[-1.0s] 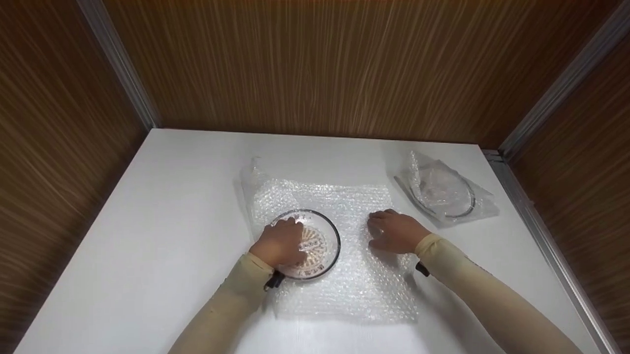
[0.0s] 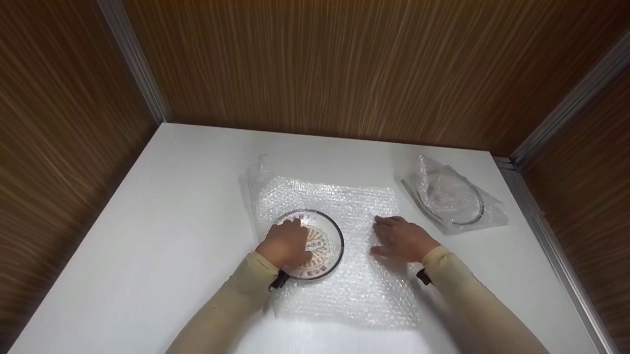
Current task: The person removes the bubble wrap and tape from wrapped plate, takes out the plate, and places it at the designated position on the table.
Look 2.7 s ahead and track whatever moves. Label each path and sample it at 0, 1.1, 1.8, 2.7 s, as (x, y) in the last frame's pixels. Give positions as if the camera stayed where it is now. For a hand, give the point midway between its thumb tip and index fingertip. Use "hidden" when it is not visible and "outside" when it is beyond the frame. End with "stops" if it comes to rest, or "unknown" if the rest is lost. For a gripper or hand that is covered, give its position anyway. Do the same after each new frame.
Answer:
left hand: (310, 245) (336, 256) (326, 268) (327, 268)
right hand: (378, 236) (361, 258) stops

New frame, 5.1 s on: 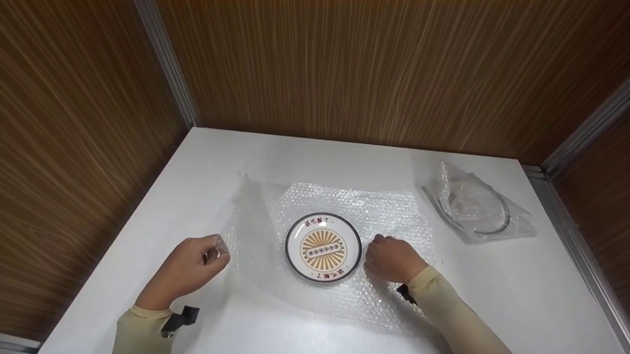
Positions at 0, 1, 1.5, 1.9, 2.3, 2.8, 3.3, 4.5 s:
left hand: (229, 254) (202, 262) (204, 287) (206, 291) (219, 267) (274, 231) stops
right hand: (378, 259) (380, 259) (381, 258) (380, 259) (381, 259) (377, 242) (381, 247) (389, 247)

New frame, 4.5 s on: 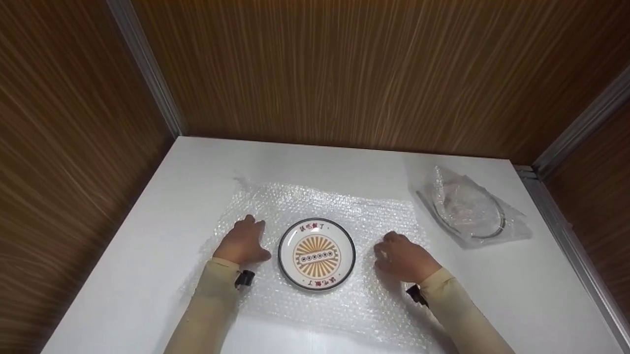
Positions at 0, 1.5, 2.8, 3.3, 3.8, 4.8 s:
left hand: (270, 236) (270, 236) (284, 247) stops
right hand: (384, 257) (384, 256) (358, 262) stops

